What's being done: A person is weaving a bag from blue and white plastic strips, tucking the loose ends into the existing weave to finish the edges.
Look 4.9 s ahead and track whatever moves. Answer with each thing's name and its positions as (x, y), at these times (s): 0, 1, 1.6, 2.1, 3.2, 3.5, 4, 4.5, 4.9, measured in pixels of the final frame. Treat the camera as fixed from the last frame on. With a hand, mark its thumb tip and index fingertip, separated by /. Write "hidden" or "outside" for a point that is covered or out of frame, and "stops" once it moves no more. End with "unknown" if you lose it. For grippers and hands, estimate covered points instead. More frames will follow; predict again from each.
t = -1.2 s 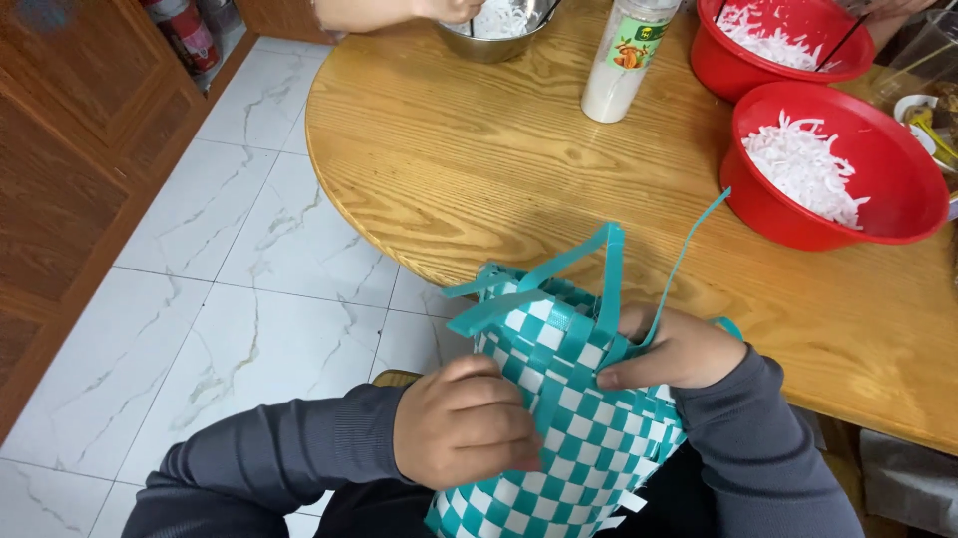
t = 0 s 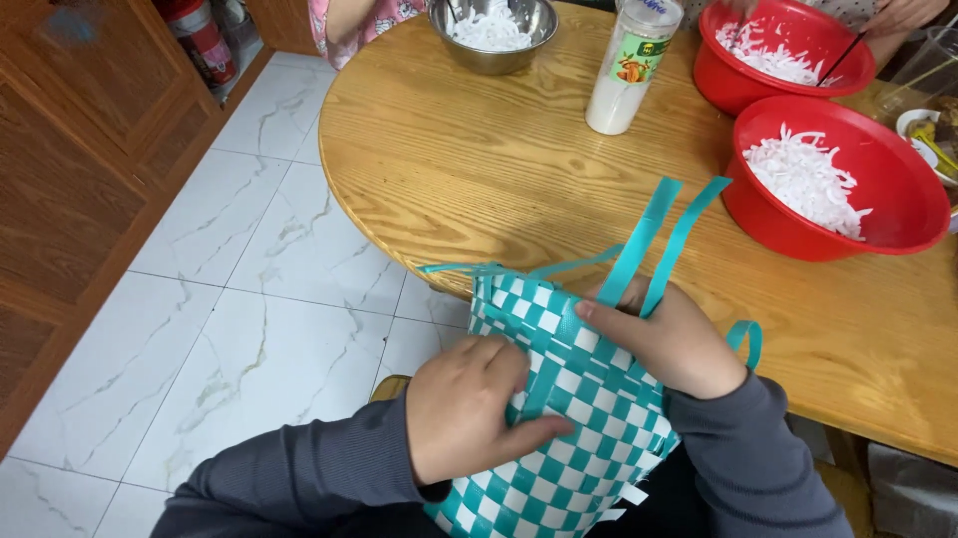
left hand: (567, 424)/(512, 392) (551, 404)/(522, 413) (548, 399)/(551, 397) (560, 370)/(553, 374) (550, 368)/(559, 381) (550, 357)/(549, 368) (554, 368)/(540, 376) (548, 388)/(545, 355) (565, 372)/(562, 367)
right hand: (577, 303)/(607, 325) (572, 345)/(577, 312) (569, 344)/(574, 310) (567, 347)/(568, 317) (573, 350)/(577, 322) (572, 352)/(574, 318) (568, 349)/(571, 313) (556, 359)/(568, 307) (562, 359)/(563, 321)

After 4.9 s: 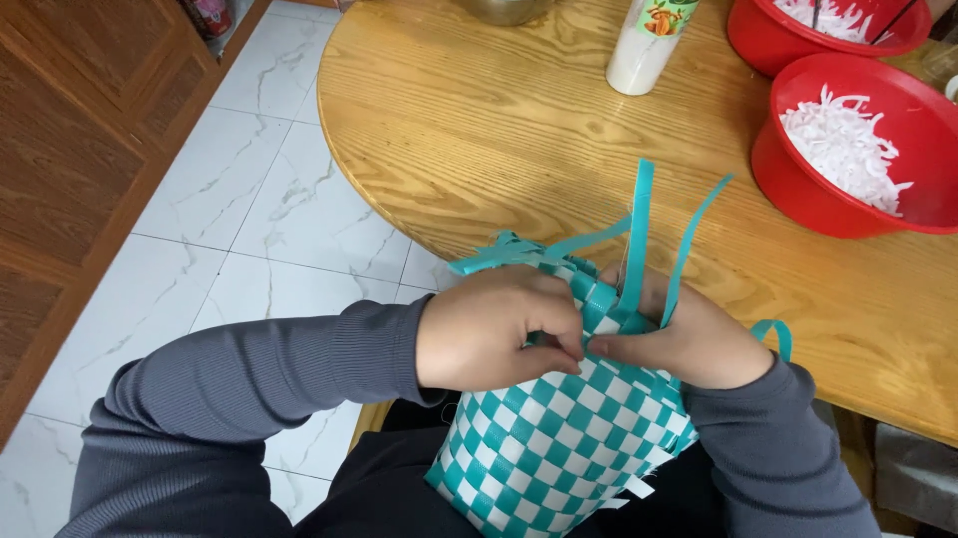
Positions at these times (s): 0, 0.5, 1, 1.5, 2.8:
left hand: (582, 362)/(579, 356) (570, 357)/(572, 357) (565, 392)/(575, 303) (568, 404)/(577, 335) (568, 394)/(601, 373)
right hand: (578, 344)/(579, 303) (583, 341)/(583, 303) (589, 301)/(598, 280) (603, 276)/(634, 318) (617, 270)/(606, 281)

